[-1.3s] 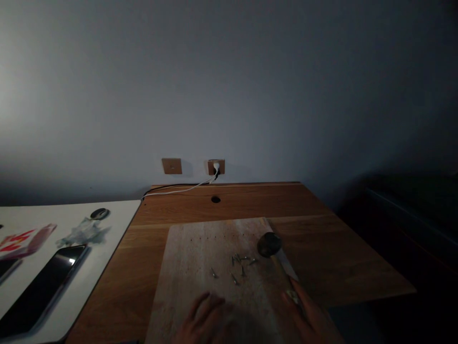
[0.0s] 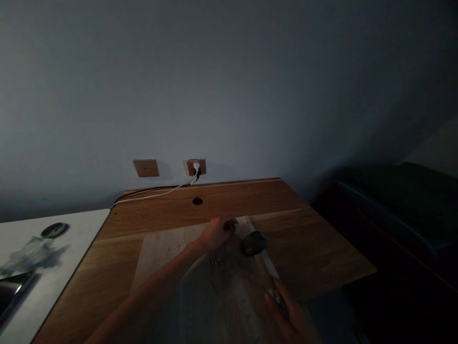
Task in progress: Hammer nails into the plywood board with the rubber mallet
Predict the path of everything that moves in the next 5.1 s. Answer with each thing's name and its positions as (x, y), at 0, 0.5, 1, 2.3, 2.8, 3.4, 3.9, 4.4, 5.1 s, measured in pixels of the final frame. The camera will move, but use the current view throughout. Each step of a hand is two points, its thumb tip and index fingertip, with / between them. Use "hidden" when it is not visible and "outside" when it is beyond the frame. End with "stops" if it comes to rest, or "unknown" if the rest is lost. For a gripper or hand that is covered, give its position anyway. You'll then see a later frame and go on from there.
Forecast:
rubber mallet: (268, 279) (262, 272) (260, 270) (262, 333) outside outside outside outside (240, 311)
plywood board: (213, 282) (213, 282) (213, 282) (213, 282) (198, 283) (181, 284) (135, 285) (148, 281) (213, 283)
left hand: (231, 228)/(237, 225) (232, 232)/(239, 230) (233, 233)/(240, 232) (194, 280)/(203, 272) unknown
right hand: (268, 294)/(264, 278) (269, 295)/(266, 279) (270, 296)/(264, 278) (262, 273)/(257, 257) (261, 288)/(256, 275) (243, 290)/(241, 271) (194, 293)/(194, 271) (205, 286)/(204, 265) (259, 292)/(262, 280)

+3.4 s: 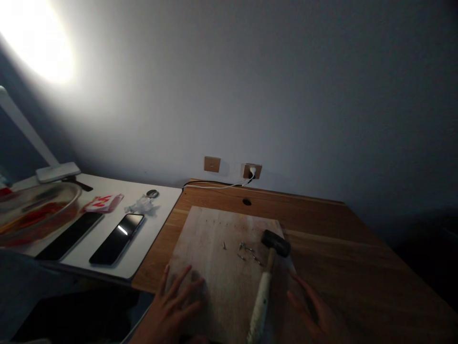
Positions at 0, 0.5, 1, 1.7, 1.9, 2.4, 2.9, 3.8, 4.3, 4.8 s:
rubber mallet: (266, 274) (266, 274) (266, 274) (304, 292) (304, 292) (325, 295) (326, 292) (329, 284) (321, 281) (320, 278)
plywood board: (228, 264) (196, 248) (206, 249) (258, 275) stops
small metal nail: (224, 246) hidden hidden hidden hidden hidden hidden (289, 231) stops
left hand: (197, 330)/(208, 304) (151, 258)/(149, 249) (162, 250)/(159, 246) (238, 258)/(249, 248) (250, 261)/(263, 258) (260, 251)/(265, 253) (285, 235)/(292, 235) (282, 236)/(290, 234) (283, 236)/(291, 232) (286, 238)/(292, 230)
right hand: (292, 292)/(288, 277) (247, 272)/(243, 256) (256, 271)/(253, 255) (311, 302)/(313, 295) (301, 299)/(304, 293) (329, 302)/(316, 299) unknown

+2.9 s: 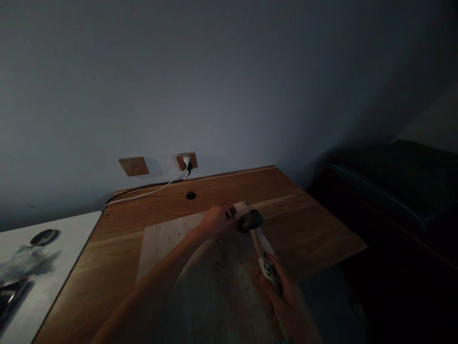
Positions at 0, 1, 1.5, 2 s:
rubber mallet: (252, 262) (234, 232) (225, 236) (216, 236)

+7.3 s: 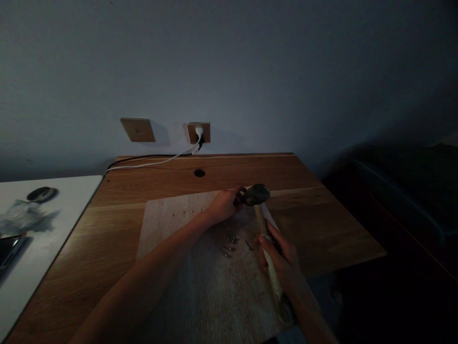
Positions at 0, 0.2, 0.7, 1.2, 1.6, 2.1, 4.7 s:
left hand: (240, 207)/(246, 194) (240, 207)/(246, 194) (239, 207)/(246, 194) (240, 206)/(246, 193) (239, 206)/(246, 193) (236, 209)/(244, 199) (229, 204)/(232, 202)

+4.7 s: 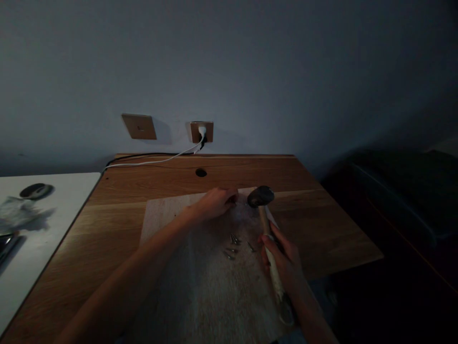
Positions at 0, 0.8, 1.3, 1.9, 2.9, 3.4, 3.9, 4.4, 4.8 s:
rubber mallet: (269, 244) (269, 243) (266, 244) (261, 245) (259, 246) (259, 246) (259, 246) (274, 244) (275, 244)
left hand: (232, 204)/(235, 203) (233, 206)/(237, 205) (231, 207)/(238, 199) (229, 207)/(240, 192) (228, 207)/(239, 191) (229, 208)/(239, 191) (229, 208)/(239, 191) (244, 233)/(246, 230) (247, 252)/(254, 251)

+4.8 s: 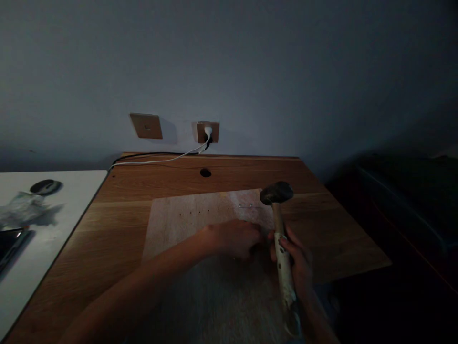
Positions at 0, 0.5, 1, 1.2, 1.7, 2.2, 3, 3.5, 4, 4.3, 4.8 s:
rubber mallet: (281, 247) (281, 247) (280, 246) (280, 246) (279, 247) (279, 247) (278, 247) (275, 245) (271, 242) (256, 250) (254, 251)
small metal nail: hidden (231, 208) (228, 199) stops
left hand: (252, 254)/(259, 253) (230, 213)/(236, 216) (226, 203)/(231, 205) (227, 203)/(231, 205) (226, 205)/(229, 207) (225, 205)/(227, 207) (225, 207)/(228, 209) (224, 206)/(229, 206) (226, 210)/(229, 207) (228, 209)/(230, 203) (228, 210)/(232, 200)

